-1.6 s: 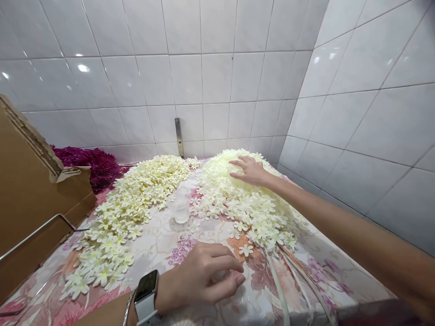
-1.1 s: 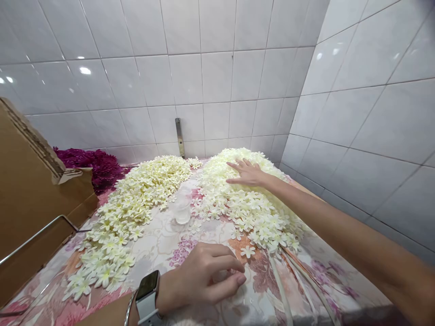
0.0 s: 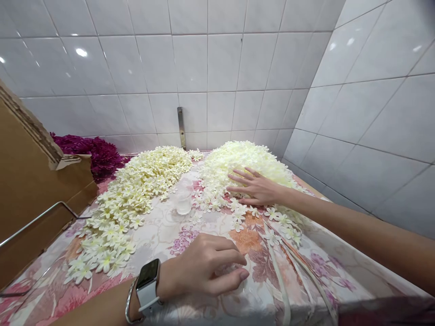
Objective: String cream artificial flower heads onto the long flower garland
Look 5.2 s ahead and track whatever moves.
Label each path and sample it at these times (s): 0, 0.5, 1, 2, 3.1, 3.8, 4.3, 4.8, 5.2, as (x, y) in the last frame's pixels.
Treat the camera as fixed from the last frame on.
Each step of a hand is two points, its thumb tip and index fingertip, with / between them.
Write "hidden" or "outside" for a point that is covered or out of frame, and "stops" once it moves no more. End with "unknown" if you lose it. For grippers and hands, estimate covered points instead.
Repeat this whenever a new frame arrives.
left hand: (245, 272)/(246, 274) (244, 270)/(246, 272) (245, 271)/(245, 272) (254, 304)/(245, 292) (161, 178)/(162, 183) (150, 169)/(146, 173) (226, 205)/(225, 212) (230, 214)/(236, 229) (240, 224)/(244, 217)
right hand: (239, 202)/(226, 190) (241, 219)/(225, 194) (246, 201)/(234, 189) (212, 231)/(206, 226) (225, 197)/(225, 203) (167, 204)/(167, 202) (223, 192)/(219, 195) (237, 221)/(225, 218) (240, 219)/(227, 217)

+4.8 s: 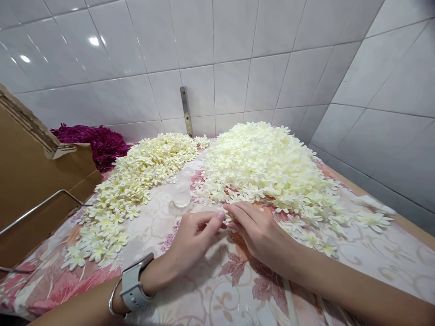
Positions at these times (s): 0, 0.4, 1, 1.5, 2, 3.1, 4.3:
left hand: (225, 214)/(233, 232) (237, 229)/(244, 219) (224, 212)/(228, 213) (229, 217)/(235, 227) (219, 207)/(229, 213) (228, 216)/(234, 222) (224, 210)/(223, 205)
right hand: (235, 222)/(220, 217) (239, 220)/(223, 216) (235, 210)/(240, 223) (234, 216)/(227, 204) (238, 212)/(244, 223) (238, 215)/(226, 208) (233, 223)/(221, 213)

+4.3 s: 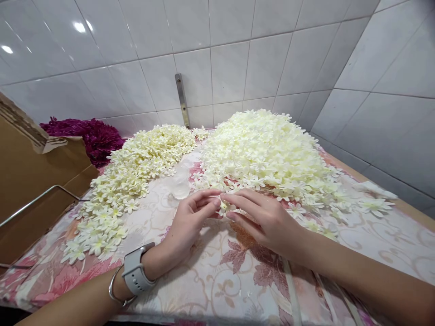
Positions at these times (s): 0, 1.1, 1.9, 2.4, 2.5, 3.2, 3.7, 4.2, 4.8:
left hand: (223, 200)/(223, 195) (226, 205)/(227, 212) (221, 205)/(222, 214) (233, 212)/(234, 216) (233, 211)/(234, 215) (224, 206)/(225, 212) (222, 203)/(220, 209) (218, 208)/(214, 200) (228, 206)/(226, 211)
right hand: (233, 212)/(220, 203) (231, 207)/(233, 210) (241, 193)/(244, 198) (233, 205)/(233, 213) (233, 205)/(234, 213) (233, 203)/(228, 203) (235, 196)/(253, 207) (236, 198)/(228, 194) (232, 207)/(254, 222)

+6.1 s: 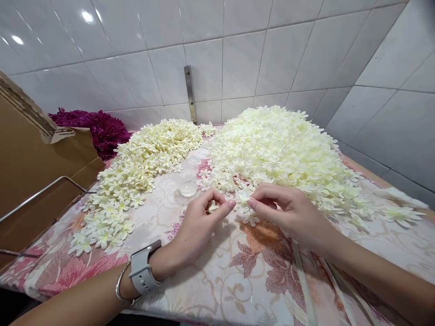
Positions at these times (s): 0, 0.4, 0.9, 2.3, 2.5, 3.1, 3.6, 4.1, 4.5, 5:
small clear plastic cup: (187, 185) (187, 185) (187, 185) (187, 185) (187, 185) (187, 185) (187, 185) (187, 185) (187, 185) (197, 186)
small stack of cream flower heads: (215, 206) (223, 208) (237, 202) (235, 204) (240, 211) (245, 209) (241, 201) hidden hidden hidden
left hand: (237, 203)/(230, 213) (238, 205)/(236, 219) (235, 205)/(229, 180) (233, 203)/(235, 210) (239, 210)/(242, 213) (244, 210)/(244, 207) (238, 202)/(238, 197) (227, 196)/(209, 163) (194, 171)/(166, 150) (210, 196)/(201, 168)
right hand: (249, 202)/(251, 216) (248, 205)/(258, 224) (244, 209)/(249, 213) (249, 200)/(274, 216) (244, 210)/(254, 225) (245, 204)/(250, 218) (249, 201)/(252, 210) (261, 188)/(260, 193) (263, 181)/(273, 184) (238, 179)/(233, 174)

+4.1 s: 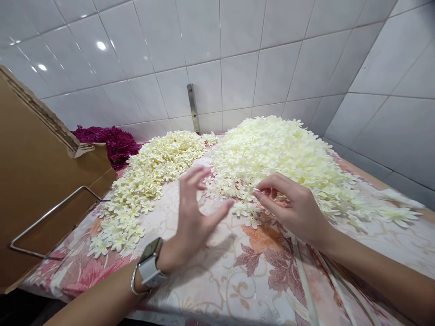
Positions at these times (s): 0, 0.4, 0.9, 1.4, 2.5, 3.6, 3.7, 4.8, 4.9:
small clear plastic cup: (193, 191) (193, 191) (202, 192) (206, 196) (201, 202) stops
left hand: (229, 199)/(212, 171) (199, 178)/(174, 159) (214, 201)/(205, 175) (211, 211)/(208, 187) (199, 193)/(179, 168) (245, 202)/(251, 201) (245, 202)/(250, 202) (249, 202)/(256, 214) (251, 202)/(251, 208)
right hand: (259, 192)/(259, 196) (262, 185)/(271, 188) (238, 184)/(234, 180) (202, 203)/(210, 210) (225, 168)/(220, 165) (252, 186)/(267, 202) (253, 186)/(263, 201) (249, 202)/(264, 213) (249, 200)/(256, 211)

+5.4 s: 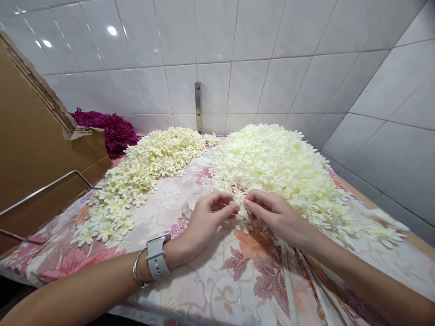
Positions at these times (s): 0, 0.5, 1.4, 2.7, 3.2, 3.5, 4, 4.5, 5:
left hand: (242, 205)/(238, 204) (247, 208)/(241, 208) (245, 208)/(239, 206) (239, 207)/(235, 207) (239, 208)/(236, 208) (244, 209)/(240, 209) (247, 212)/(246, 212) (240, 205)/(240, 212) (239, 209)/(238, 214)
right hand: (243, 201)/(249, 216) (241, 207)/(244, 216) (243, 202)/(242, 210) (246, 202)/(258, 211) (257, 189)/(260, 189) (241, 209)/(245, 216) (243, 204)/(253, 213) (244, 202)/(241, 206) (252, 194)/(248, 182)

